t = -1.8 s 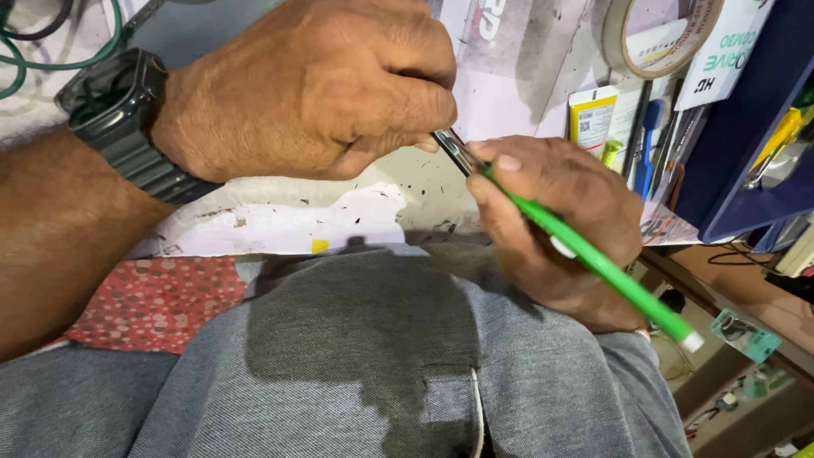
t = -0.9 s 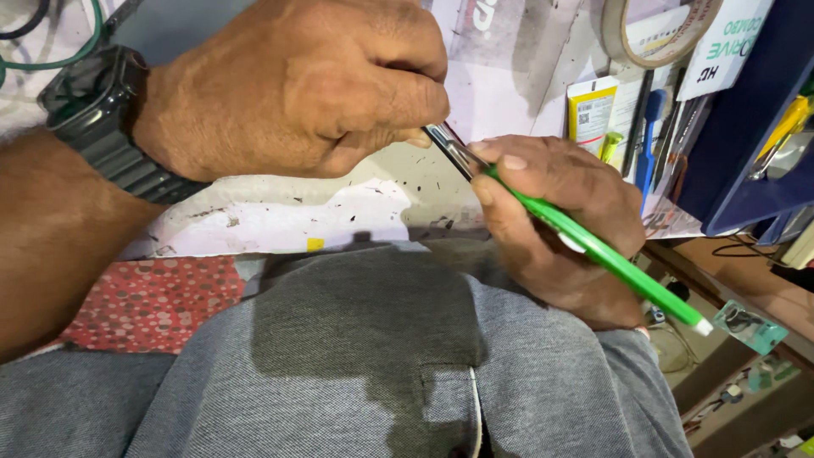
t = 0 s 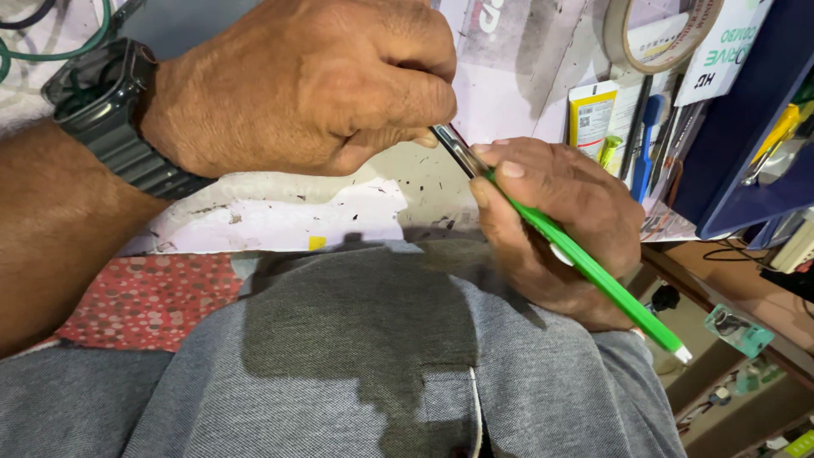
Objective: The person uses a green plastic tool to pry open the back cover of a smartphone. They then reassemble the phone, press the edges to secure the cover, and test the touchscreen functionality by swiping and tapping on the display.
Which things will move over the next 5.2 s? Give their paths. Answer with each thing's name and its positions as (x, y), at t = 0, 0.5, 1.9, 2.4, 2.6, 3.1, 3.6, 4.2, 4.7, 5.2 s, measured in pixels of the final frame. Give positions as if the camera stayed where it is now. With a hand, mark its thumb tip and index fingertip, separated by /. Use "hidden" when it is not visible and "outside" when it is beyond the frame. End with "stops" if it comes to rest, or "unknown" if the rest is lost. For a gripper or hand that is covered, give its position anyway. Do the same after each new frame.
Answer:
green utility knife: (574, 252) (610, 207) (605, 207) (586, 248) (559, 181) hidden hidden hidden hidden hidden
smartphone with exposed battery: (443, 134) (442, 135) (439, 136) (443, 133) (445, 134) (467, 133) (475, 129) (472, 127) (484, 122) (472, 77)
left hand: (429, 143)/(435, 118) (421, 135)/(430, 115) (427, 143)/(432, 119) (420, 138)/(427, 119) (424, 138)/(437, 118) (441, 136)/(459, 122) (455, 124)/(478, 121) (453, 127)/(477, 120) (454, 150)/(479, 116) (440, 99)/outside
right hand: (486, 186)/(518, 169) (507, 171)/(533, 154) (501, 170)/(527, 150) (529, 166)/(544, 161) (550, 126)/(545, 131) (503, 227)/(516, 151) (499, 209)/(507, 143) (493, 210)/(496, 124) (509, 217)/(503, 125) (488, 189)/(498, 122)

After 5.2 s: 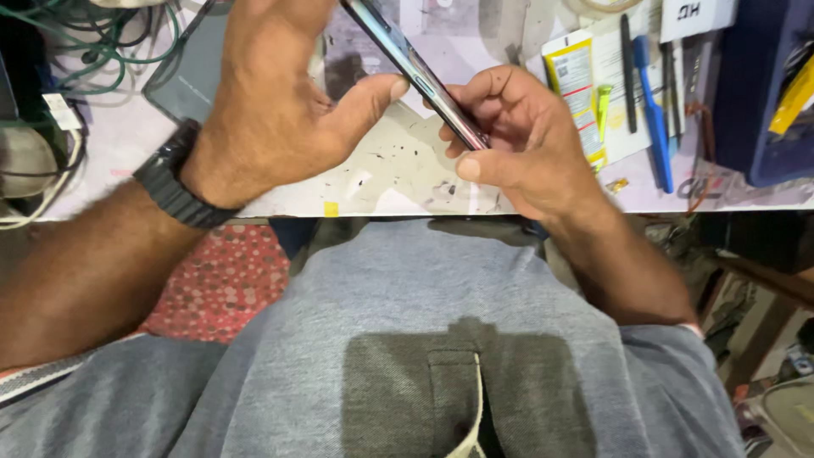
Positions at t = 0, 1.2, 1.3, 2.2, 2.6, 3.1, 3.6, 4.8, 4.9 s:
smartphone with exposed battery: (410, 64) (394, 80) (393, 83) (389, 132) (388, 133) (387, 136) (389, 134) (419, 131) (421, 130)
left hand: (385, 86)/outside (354, 65)/(364, 58) (344, 74)/(357, 62) (363, 149)/(357, 120) (363, 154)/(354, 127) (351, 161)/(346, 127) (351, 148)/(343, 128) (388, 150)/(402, 137) (389, 140)/(404, 132)
right hand: (459, 163)/(462, 104) (424, 169)/(490, 76) (439, 181)/(504, 60) (453, 157)/(470, 121) (456, 155)/(461, 122) (461, 154)/(470, 128) (457, 165)/(466, 133) (443, 161)/(452, 140) (443, 164)/(455, 137)

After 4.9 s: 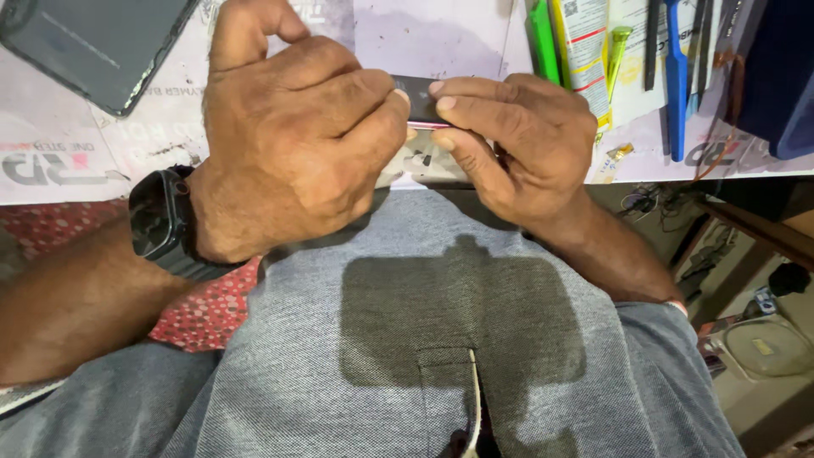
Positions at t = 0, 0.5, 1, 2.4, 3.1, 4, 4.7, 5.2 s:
smartphone with exposed battery: (407, 99) (413, 90) (413, 79) (437, 98) (403, 81) (404, 95) (429, 94) (450, 99)
left hand: (367, 117)/(386, 106) (388, 76)/(366, 75) (373, 58)/(368, 60) (418, 90)/(418, 39) (333, 33)/outside (373, 112)/(374, 82) (393, 113)/(387, 83) (426, 125)/(427, 107)
right hand: (436, 138)/(452, 106) (507, 83)/(490, 74) (518, 55)/(488, 45) (463, 129)/(489, 76) (417, 128)/(451, 92) (420, 119)/(420, 78) (436, 126)/(462, 85) (452, 128)/(468, 103)

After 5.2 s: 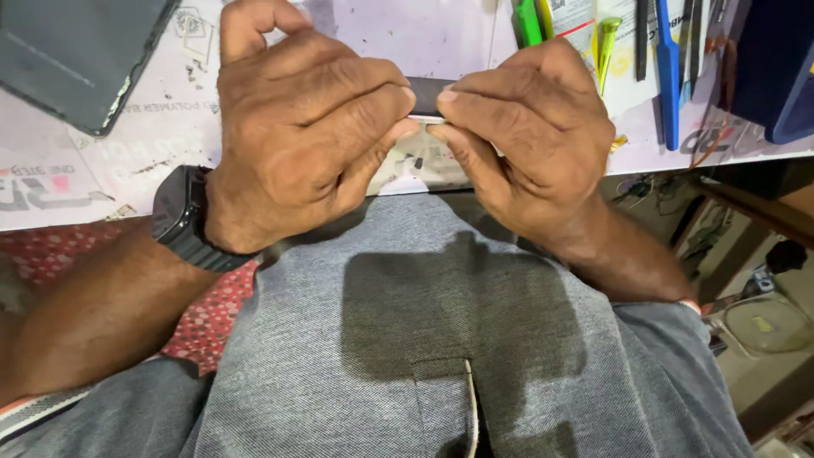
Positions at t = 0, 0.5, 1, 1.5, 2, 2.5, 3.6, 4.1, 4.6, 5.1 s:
smartphone with exposed battery: (426, 99) (412, 104) (416, 103) (402, 88) (406, 88) (401, 94) (444, 111) (436, 98) (411, 84) (409, 90)
left hand: (401, 127)/(402, 108) (392, 129)/(381, 113) (400, 125)/(393, 108) (370, 109)/(378, 84) (442, 113)/(458, 81) (441, 113)/(458, 92) (443, 145)/(433, 80) (429, 172)/(424, 73) (389, 83)/(402, 69) (397, 119)/(398, 92)
right hand: (431, 128)/(445, 102) (452, 141)/(474, 107) (468, 152)/(484, 107) (501, 109)/(501, 79) (494, 118)/(494, 81) (493, 122)/(492, 95) (462, 137)/(492, 93) (501, 113)/(503, 90) (461, 114)/(501, 48) (439, 119)/(457, 88)

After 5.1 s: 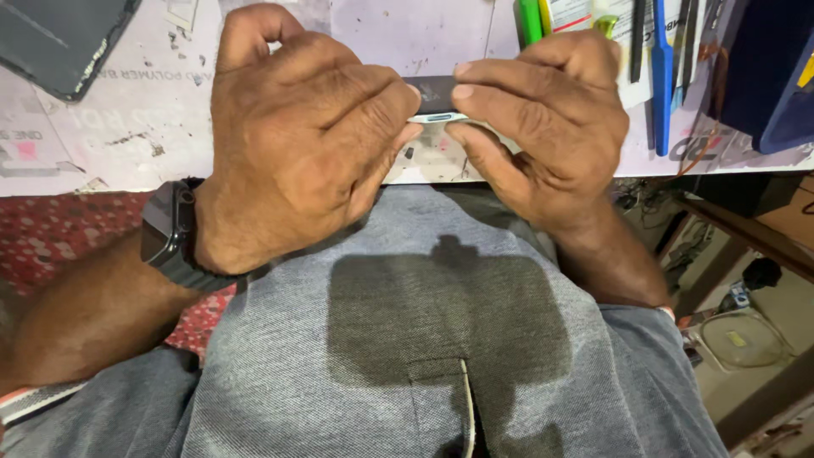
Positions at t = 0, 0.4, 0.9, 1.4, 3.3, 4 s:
smartphone with exposed battery: (413, 97) (424, 98) (424, 99) (422, 97) (447, 20) (476, 106)
left hand: (400, 126)/(403, 99) (405, 122)/(409, 102) (422, 128)/(417, 103) (407, 131)/(401, 95) (366, 30)/(341, 26) (457, 124)/(457, 90)
right hand: (442, 127)/(463, 97) (445, 125)/(465, 97) (453, 128)/(466, 105) (447, 126)/(465, 102) (530, 21)/(534, 14) (482, 134)/(499, 82)

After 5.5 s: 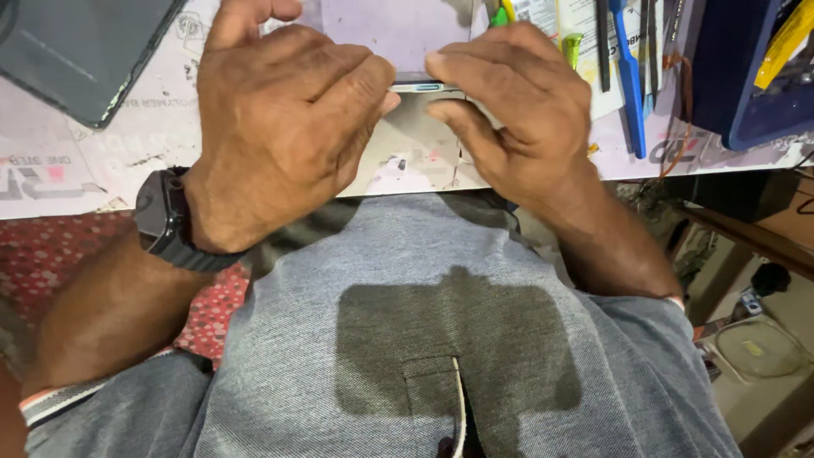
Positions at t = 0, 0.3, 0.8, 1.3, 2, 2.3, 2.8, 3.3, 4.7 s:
smartphone with exposed battery: (397, 83) (402, 85) (403, 88) (428, 81) (467, 92) (456, 106) (439, 124) (322, 21) (275, 56)
left hand: (370, 97)/(377, 78) (371, 107)/(378, 91) (372, 105)/(379, 89) (396, 108)/(382, 89) (437, 134)/(430, 79) (443, 122)/(430, 73) (408, 153)/(412, 103) outside outside
right hand: (432, 105)/(439, 65) (446, 104)/(452, 83) (437, 108)/(447, 85) (462, 85)/(470, 61) (491, 119)/(500, 70) (480, 138)/(490, 84) (452, 145)/(463, 94) (403, 109)/(410, 90) (377, 161)/(386, 163)

